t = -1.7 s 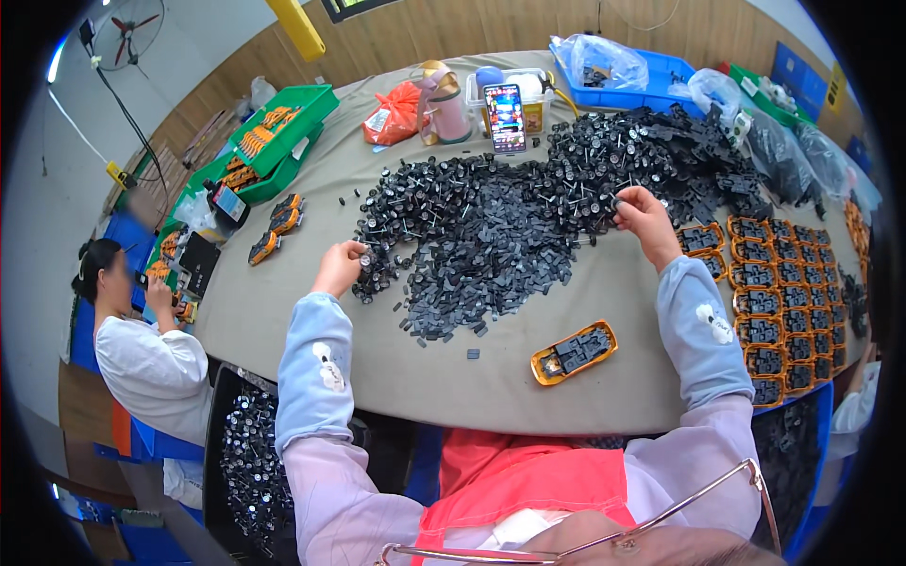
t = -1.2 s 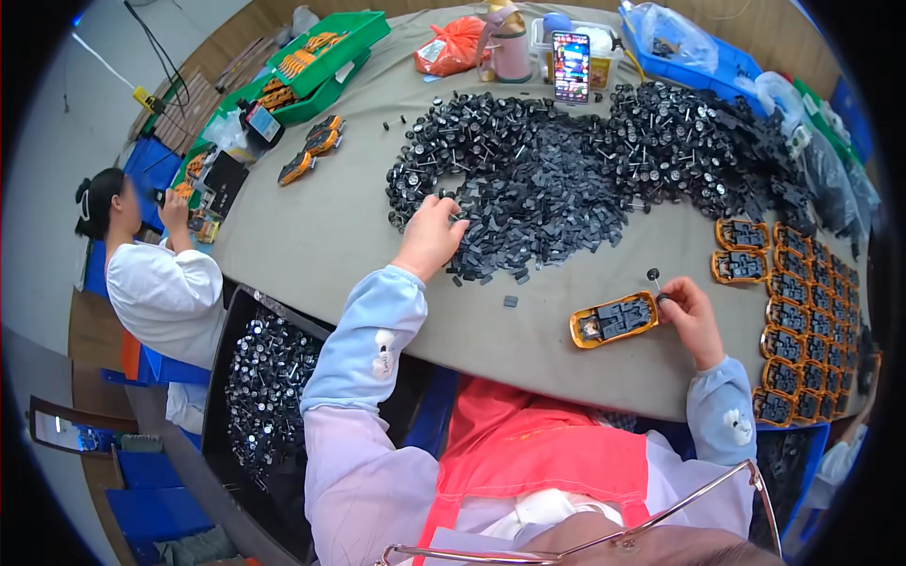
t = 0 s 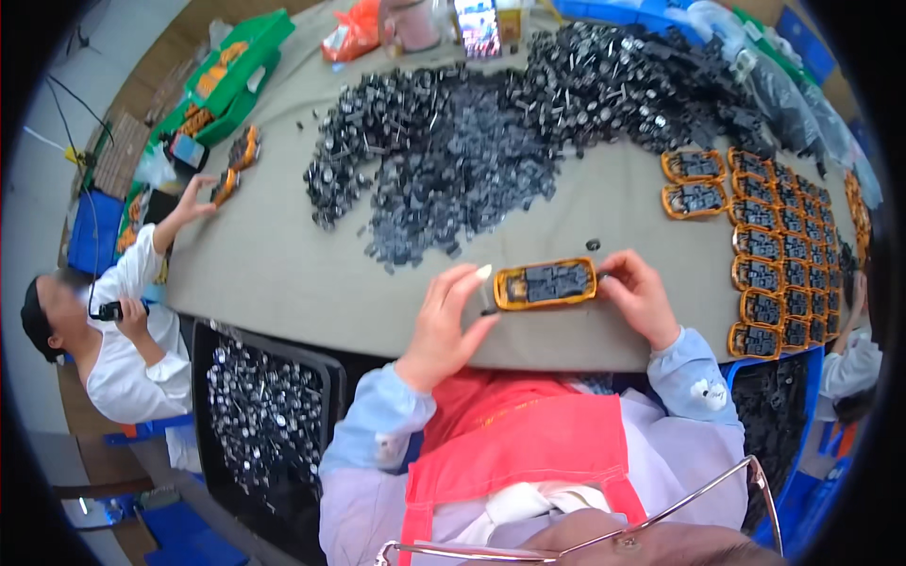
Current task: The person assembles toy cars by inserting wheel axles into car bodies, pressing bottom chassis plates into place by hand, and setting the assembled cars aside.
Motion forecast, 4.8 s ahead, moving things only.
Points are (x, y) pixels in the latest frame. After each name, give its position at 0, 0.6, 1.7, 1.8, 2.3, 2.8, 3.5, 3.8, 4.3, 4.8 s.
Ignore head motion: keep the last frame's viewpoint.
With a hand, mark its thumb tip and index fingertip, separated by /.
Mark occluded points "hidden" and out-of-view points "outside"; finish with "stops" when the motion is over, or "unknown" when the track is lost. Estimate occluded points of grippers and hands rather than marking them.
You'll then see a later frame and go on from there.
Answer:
axle with black wheels: (487, 297) (519, 296) stops
axle with black wheels: (597, 260) (586, 278) (575, 279) stops
black chassis plate: hidden hidden hidden hidden hidden hidden hidden (703, 145) (662, 246) (661, 261)
left hand: (491, 319)/(483, 272) (519, 320)/(527, 271) (475, 49)/(424, 32) (486, 45)/(433, 31) (493, 35)/(435, 30) (485, 41)/(430, 33) (463, 308)/(455, 265) (476, 328)/(467, 292) (505, 334)/(493, 277) (519, 319)/(515, 263)
right hand: (606, 285)/(605, 273) (601, 302)/(601, 286) (588, 269)/(578, 247) (589, 270)/(580, 249) (592, 271)/(583, 249) (591, 270)/(582, 249) (719, 164)/(719, 158) (700, 153)/(708, 151) (680, 266)/(686, 248) (667, 287)/(671, 260)

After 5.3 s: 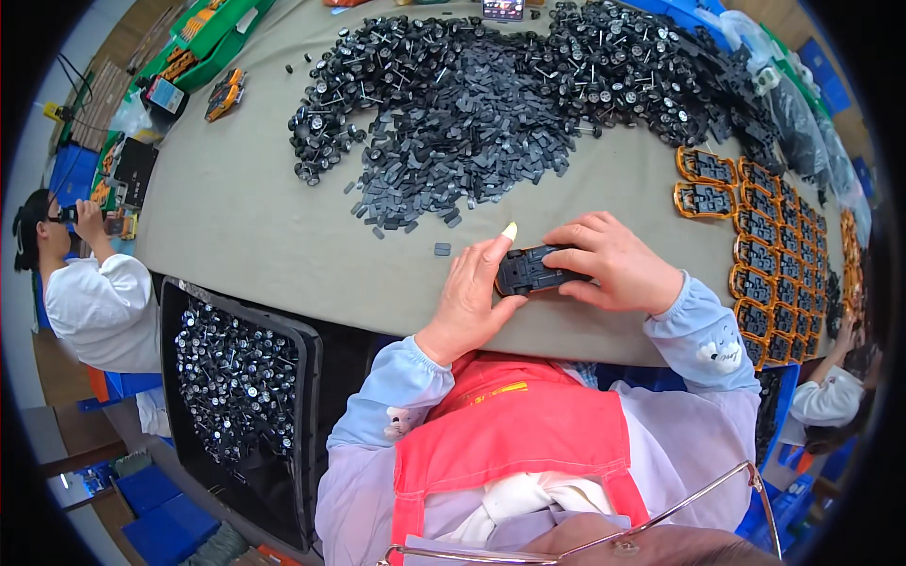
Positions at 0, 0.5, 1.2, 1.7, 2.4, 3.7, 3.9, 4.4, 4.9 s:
orange toy car body: (541, 269) (552, 265) (552, 267) (485, 258) (206, 195) stops
orange toy car body: (704, 200) (704, 200) (704, 200) (704, 200) (697, 202) (557, 271) (539, 275) (524, 284) (520, 282)
black chassis plate: (541, 269) (554, 262) (556, 265) (481, 261) (200, 193) (194, 198) stops
left hand: (519, 300)/(513, 232) (534, 298)/(535, 247) (545, 317)/(551, 282) (475, 258)/(483, 240) (198, 202)/(202, 204) (432, 243)/(437, 237) (428, 247)/(440, 239) (474, 298)/(488, 288) (464, 312)/(478, 303)
right hand: (572, 291)/(556, 264) (586, 292)/(578, 230) (571, 273)/(565, 250) (532, 283)/(530, 253) (708, 222)/(714, 192) (571, 299)/(563, 244) (559, 300)/(543, 250) (544, 303)/(520, 259) (541, 304)/(515, 264)

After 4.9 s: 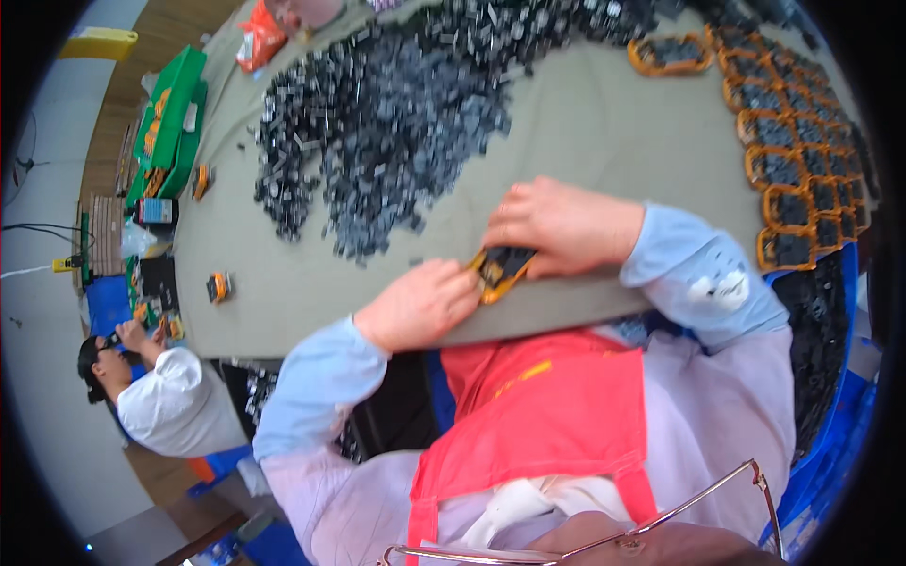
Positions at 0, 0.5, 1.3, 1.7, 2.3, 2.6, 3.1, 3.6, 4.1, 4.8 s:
orange toy car body: (507, 265) (515, 252) (515, 252) (515, 256) (517, 252) (513, 269) (512, 261) (513, 264) (503, 257) (479, 276)
axle with black wheels: hidden (523, 76) (547, 209) (538, 230) (545, 241) (543, 244) (539, 250) (539, 250) (539, 250) hidden
axle with black wheels: hidden hidden (323, 201) (418, 305) (485, 266) (482, 269) (478, 275) (478, 275) (478, 275) hidden
black chassis plate: hidden hidden hidden hidden hidden hidden hidden outside (634, 188) (382, 338)
left hand: (463, 312)/(473, 299) (376, 266)/(374, 262) (335, 204)/(325, 196) (433, 325)/(426, 312) (495, 285)/(478, 242) (490, 300)/(481, 256) (491, 296)/(478, 251) (497, 296)/(486, 250) (488, 286)/(464, 235) (499, 286)/(456, 228)
right hand: (537, 279)/(494, 249) (551, 91)/(535, 79) (581, 218)/(573, 205) (572, 252)/(566, 239) (565, 269)/(529, 228) (560, 268)/(529, 227) (673, 21)/(664, 10) outside (651, 200)/(653, 169) (558, 269)/(520, 252)

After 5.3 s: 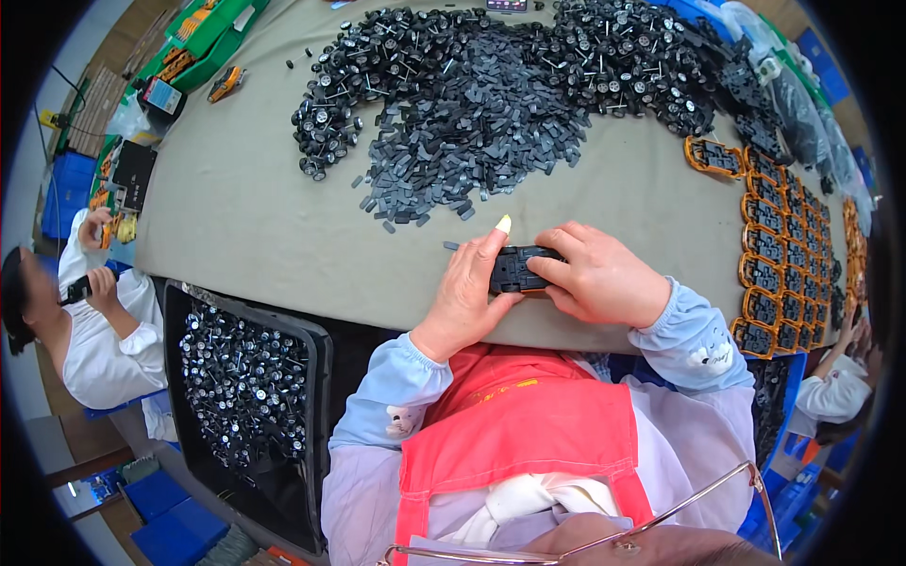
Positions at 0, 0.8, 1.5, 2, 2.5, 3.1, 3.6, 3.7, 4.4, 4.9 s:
orange toy car body: (529, 270) (546, 267) (549, 269) (496, 259) (197, 230) (192, 216) stops
orange toy car body: (715, 157) (715, 157) (715, 157) (715, 157) (715, 157) (629, 220) (572, 260) (571, 261) (552, 271) (550, 275)
black chassis plate: (529, 269) (552, 263) (555, 265) (491, 264) (189, 229) (186, 215) stops
small dark gray tab: (450, 245) (450, 245) (450, 245) (450, 245) (450, 245) (450, 245) (460, 261) (461, 260) hidden hidden
left hand: (518, 298)/(505, 224) (531, 303)/(537, 290) (525, 310)/(549, 288) (490, 263)/(493, 237) (188, 230)/(195, 225) (420, 264)/(420, 256) (449, 270)/(447, 261) (450, 267)/(450, 259) (463, 275)/(477, 264) (493, 292)/(509, 284)
right hand: (559, 293)/(542, 266) (571, 280)/(566, 250) (571, 283)/(564, 256) (538, 267)/(533, 238) (665, 195)/(664, 187) (651, 241)/(644, 197) (594, 287)/(581, 237) (593, 287)/(580, 237) (580, 288)/(555, 248) (579, 288)/(547, 251)

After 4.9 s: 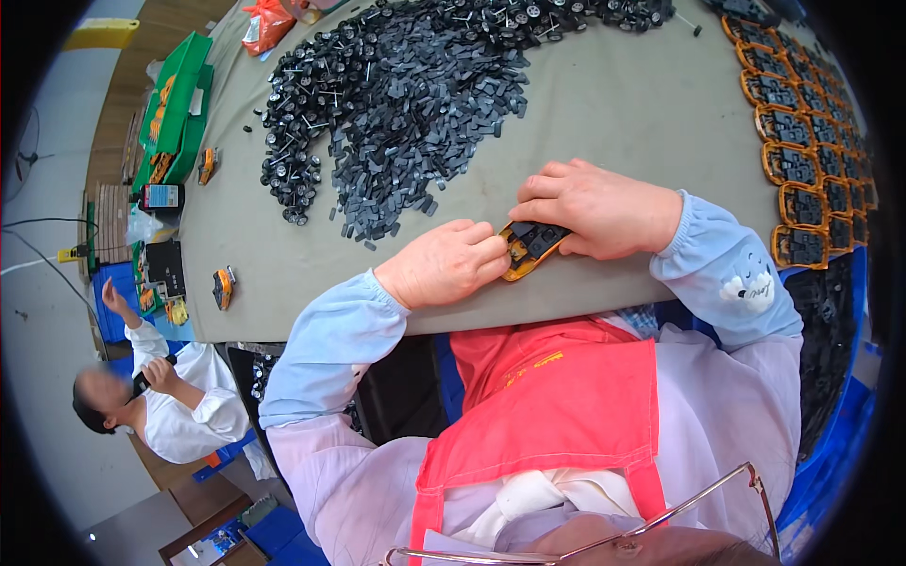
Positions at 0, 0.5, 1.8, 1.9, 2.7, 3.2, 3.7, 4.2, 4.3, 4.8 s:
axle with black wheels: hidden hidden (586, 174) (586, 174) (579, 182) (542, 230) (538, 233) (534, 226) stops
axle with black wheels: hidden hidden (353, 228) (363, 246) (482, 260) (481, 264) (471, 262) (471, 252) stops
left hand: (486, 277)/(500, 264) (477, 294)/(489, 284) (362, 212)/(356, 207) (381, 241)/(375, 234) (507, 275)/(482, 229) (503, 274)/(486, 232) (496, 274)/(478, 229) (494, 267)/(472, 218) (502, 273)/(481, 224) (498, 284)/(483, 230)
right hand: (574, 247)/(522, 220) (560, 246)/(522, 218) (604, 193)/(603, 182) (604, 192)/(603, 182) (597, 201)/(597, 189) (570, 256)/(564, 244) (565, 259)/(550, 239) (546, 223)/(506, 165) (503, 99)/(476, 52) outside

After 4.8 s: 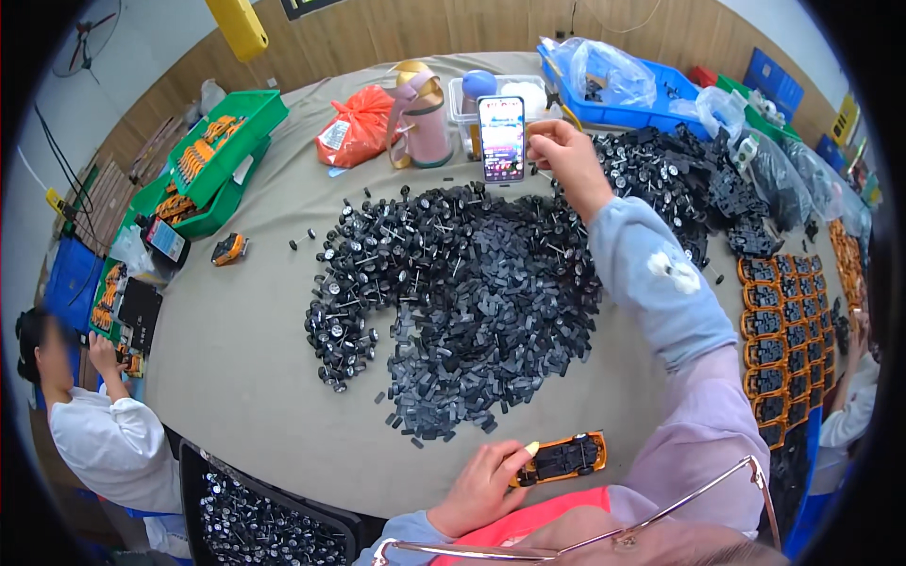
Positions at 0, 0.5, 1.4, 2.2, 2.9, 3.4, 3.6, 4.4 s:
orange toy car body: (559, 458) (549, 440) (525, 449) (544, 435) (549, 445) (558, 443) (559, 443) (557, 451)
black chassis plate: hidden hidden (742, 226) (637, 366) (549, 459) (561, 454) stops
left hand: (526, 486)/(535, 446) (522, 471)/(525, 426) (504, 479)/(500, 437) (517, 470)/(520, 425) (530, 476)/(522, 425) (540, 479)/(542, 449) (543, 478)/(551, 463) (553, 480)/(554, 461)
right hand: (535, 141)/(531, 134) (587, 470)/(579, 413) (743, 238)/(739, 233) (656, 389)/(661, 370) (583, 470)/(571, 450) (593, 472)/(588, 420) (591, 469)/(586, 421) (577, 451)/(578, 439)

